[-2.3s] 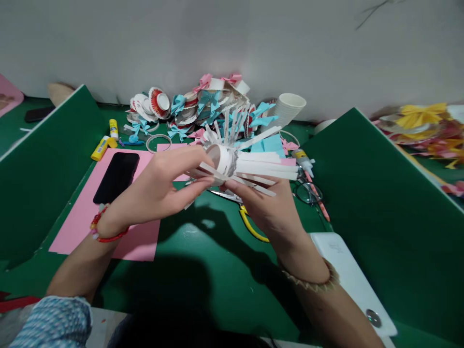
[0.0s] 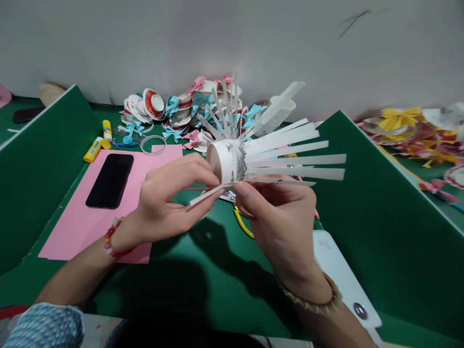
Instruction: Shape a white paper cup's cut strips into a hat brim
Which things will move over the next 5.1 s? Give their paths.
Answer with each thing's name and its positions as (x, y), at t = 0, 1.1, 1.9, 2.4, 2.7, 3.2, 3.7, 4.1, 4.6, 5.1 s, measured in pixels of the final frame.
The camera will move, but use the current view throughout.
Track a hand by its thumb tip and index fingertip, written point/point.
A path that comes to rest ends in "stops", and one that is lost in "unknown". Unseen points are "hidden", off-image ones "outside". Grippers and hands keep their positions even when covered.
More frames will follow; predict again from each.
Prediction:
white paper cup cut into strips: (233, 160) (222, 162) (225, 159) (220, 164) (222, 163) (216, 160) (215, 164) stops
left hand: (230, 191)/(223, 198) (218, 175)/(212, 180) (225, 192)/(227, 187) (219, 178)/(215, 186) (221, 180)/(217, 187) (213, 174)/(208, 182) (209, 176)/(207, 187) (217, 178)/(206, 186) (218, 184)/(208, 193) (216, 182)/(204, 193)
right hand: (228, 185)/(232, 187) (224, 172)/(225, 179) (231, 172)/(233, 178) (228, 173)/(228, 181) (229, 173)/(230, 181) (221, 177)/(218, 177) (218, 180)/(217, 182) (215, 181)/(212, 182) (220, 184)/(215, 192) (222, 181)/(215, 192)

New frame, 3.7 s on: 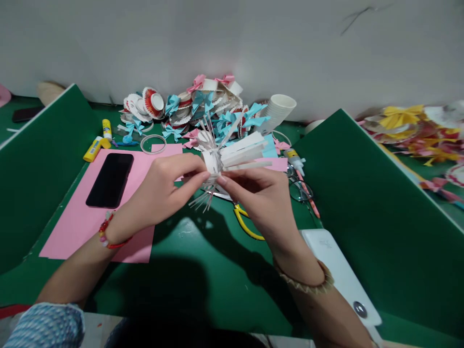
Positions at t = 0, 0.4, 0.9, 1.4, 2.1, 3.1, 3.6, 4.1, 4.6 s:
white paper cup cut into strips: (215, 162) (215, 163) (216, 166) (214, 163) (221, 165) (217, 160) (219, 164) (224, 162) (224, 164)
left hand: (209, 175)/(206, 185) (216, 177)/(205, 184) (217, 182)/(207, 192) (215, 181)/(203, 192) (216, 181)/(208, 188) (212, 181)/(211, 192) (213, 189)/(215, 198) (215, 185)/(211, 194) (212, 191)/(211, 196)
right hand: (217, 179)/(217, 180) (215, 180)/(211, 181) (220, 182)/(214, 190) (222, 180)/(214, 191) (223, 179)/(223, 186) (225, 178)/(223, 182) (228, 183)/(223, 192) (227, 184)/(223, 185) (219, 188)/(236, 207)

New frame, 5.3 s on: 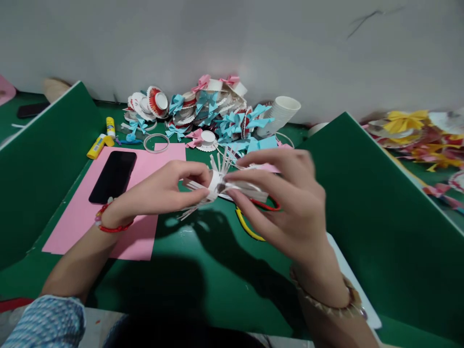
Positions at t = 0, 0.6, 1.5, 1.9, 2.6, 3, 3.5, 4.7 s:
white paper cup cut into strips: (218, 182) (214, 180) (219, 150) (231, 158) (229, 160) (229, 162) (235, 164) (205, 146)
left hand: (209, 190)/(207, 196) (218, 190)/(214, 196) (212, 165)/(212, 174) (219, 175)/(221, 185) (230, 175)/(219, 180) (229, 176)/(219, 181) (224, 181)/(221, 187) (193, 164)/(194, 170)
right hand: (231, 186)/(229, 182) (222, 187)/(220, 192) (253, 169)/(248, 169) (230, 178)/(231, 174) (229, 178)/(232, 181) (230, 181)/(234, 179) (230, 185)/(235, 185) (251, 223)/(235, 197)

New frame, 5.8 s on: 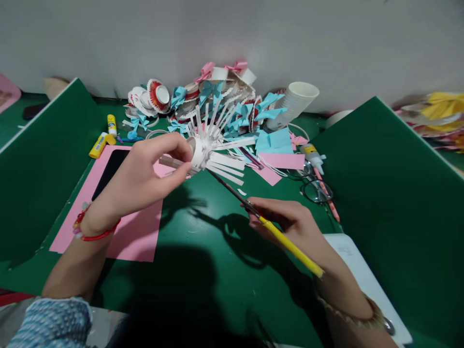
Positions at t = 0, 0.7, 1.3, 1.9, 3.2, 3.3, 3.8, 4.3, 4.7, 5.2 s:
white paper cup cut into strips: (202, 153) (209, 167) (206, 169) (202, 165) (194, 163) (198, 166) (210, 175) (208, 175) (205, 172) (189, 161)
scissors with yellow and red handles: (261, 218) (262, 224) (260, 225) (261, 226) (266, 233) (265, 232) (265, 230) (260, 228) (257, 226) (244, 214)
left hand: (189, 166)/(192, 169) (202, 174)/(200, 178) (197, 176)/(197, 180) (197, 175)/(194, 180) (182, 171)/(184, 175) (187, 174)/(188, 180) (201, 181)/(199, 186) (197, 180)/(199, 185) (196, 177)/(196, 184) (184, 167)/(181, 172)
right hand: (247, 222)/(241, 208) (249, 227)/(240, 217) (247, 228)/(236, 220) (275, 273)/(241, 213) (282, 271)/(246, 228) (280, 271)/(246, 230) (268, 265)/(247, 227) (256, 255)/(243, 225) (250, 249)/(235, 224) (236, 235)/(226, 217)

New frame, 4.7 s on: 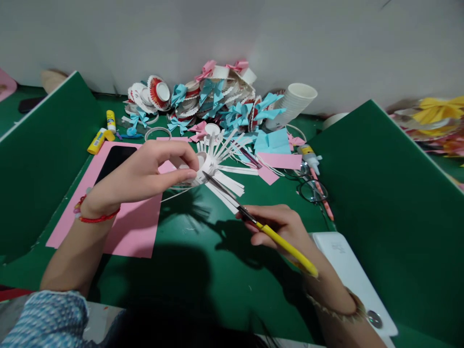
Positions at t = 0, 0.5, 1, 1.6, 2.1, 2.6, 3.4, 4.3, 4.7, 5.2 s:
white paper cup cut into strips: (207, 167) (190, 156) (192, 158) (190, 156) (177, 149) (184, 141) (211, 146) (211, 143) (211, 145) (211, 147)
scissors with yellow and red handles: (255, 221) (243, 210) (245, 212) (244, 211) (250, 205) (237, 193) stops
left hand: (198, 172)/(197, 179) (186, 161)/(183, 167) (186, 162)/(184, 168) (184, 161)/(180, 168) (169, 160)/(169, 162) (173, 155)/(172, 158) (200, 169)/(200, 167) (209, 156)/(200, 168) (211, 159)/(198, 173) (215, 167)/(198, 179)
right hand: (248, 244)/(234, 220) (235, 230)/(225, 213) (236, 232)/(224, 214) (234, 231)/(225, 214) (248, 234)/(239, 203) (228, 187)/(221, 183) (205, 174)/(211, 172) (210, 166)/(208, 154) (211, 165)/(210, 162) (211, 167)/(211, 162)

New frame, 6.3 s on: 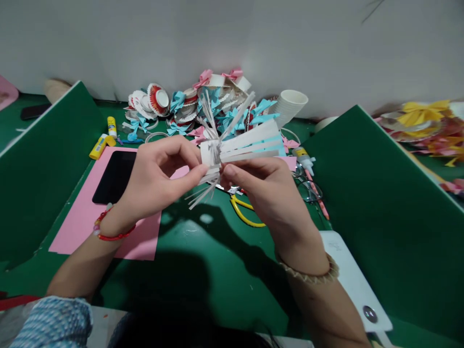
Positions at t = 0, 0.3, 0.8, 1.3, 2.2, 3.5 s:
white paper cup cut into strips: (212, 154) (213, 155) (214, 155) (215, 152) (213, 153) (222, 154)
left hand: (217, 170)/(199, 177) (215, 171)/(200, 178) (217, 172)/(206, 181) (216, 173)/(208, 181) (218, 169)/(204, 176) (225, 178)/(213, 173)

